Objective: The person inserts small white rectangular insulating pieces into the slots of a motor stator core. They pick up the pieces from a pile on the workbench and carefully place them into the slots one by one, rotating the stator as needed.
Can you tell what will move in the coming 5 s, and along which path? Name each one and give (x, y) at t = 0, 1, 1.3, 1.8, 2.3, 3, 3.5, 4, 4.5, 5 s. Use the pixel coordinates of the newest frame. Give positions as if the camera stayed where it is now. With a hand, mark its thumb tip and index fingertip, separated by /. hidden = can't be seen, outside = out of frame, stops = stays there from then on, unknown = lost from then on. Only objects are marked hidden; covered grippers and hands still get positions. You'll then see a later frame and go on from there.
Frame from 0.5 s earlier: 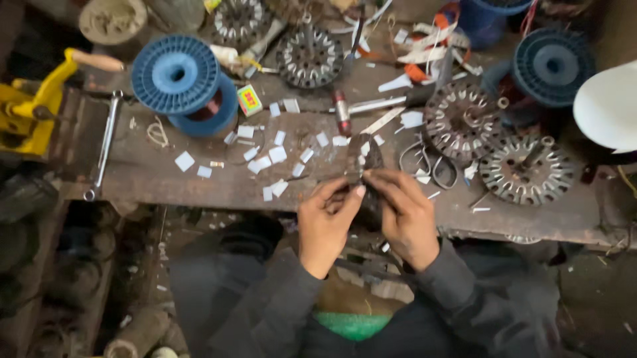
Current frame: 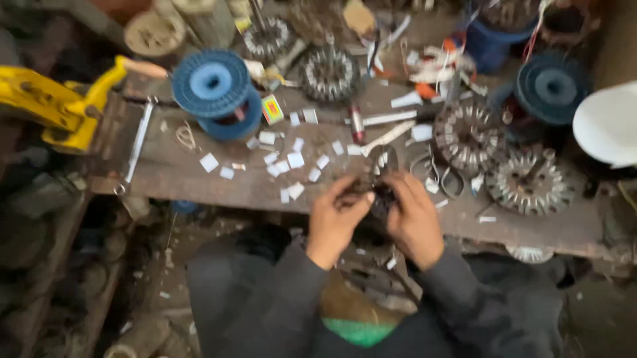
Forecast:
dark slotted stator core with shaft: (381, 182) (373, 168) (370, 170) (374, 171) (374, 171) (374, 171) (373, 171) (378, 169) (374, 170) (381, 172)
small white insulating piece: (267, 137) (267, 137) (267, 137) (317, 176) (376, 221) (372, 227) (365, 180) (365, 179) (365, 178) hidden
left hand: (370, 194)/(362, 176) (283, 172)/(276, 157) (261, 162)/(256, 152) (256, 135)/(259, 131) (378, 221)/(378, 213) (370, 225)/(372, 221) (353, 195)/(348, 178) (359, 198)/(357, 185) (358, 194)/(356, 180) (306, 171)/(297, 159)
right hand: (397, 200)/(383, 172) (391, 200)/(386, 176) (392, 196)/(386, 176) (407, 186)/(403, 172) (390, 222)/(390, 205) (388, 237)/(388, 222) (380, 184)/(383, 174) (385, 185)/(380, 164) (384, 185)/(384, 173) (397, 188)/(397, 170)

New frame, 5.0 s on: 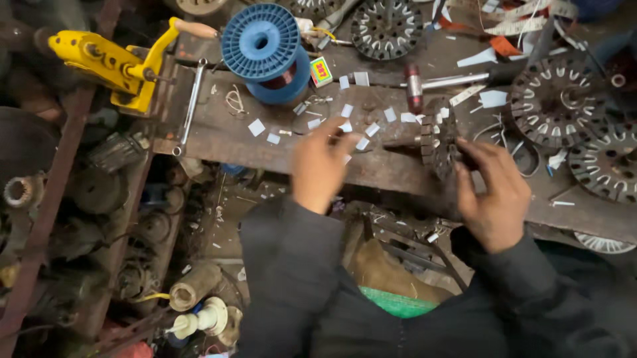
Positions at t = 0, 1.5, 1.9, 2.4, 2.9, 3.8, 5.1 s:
dark slotted stator core with shaft: (440, 145) (435, 134) (435, 134) (435, 134) (435, 134) (435, 134) (427, 164)
small white insulating piece: (344, 83) hidden hidden hidden hidden hidden (491, 166)
left hand: (354, 138)/(345, 124) (340, 75)/(349, 62) (341, 83)/(343, 80) (253, 126)/(243, 111) (257, 122)/(238, 110) (309, 111)/(298, 102) (393, 160)/(402, 146)
right hand: (458, 166)/(462, 145) (470, 165)/(469, 155) (467, 162)/(466, 153) (467, 161)/(466, 155) (480, 157)/(479, 152) (614, 155)/(619, 146) (496, 170)/(503, 162)

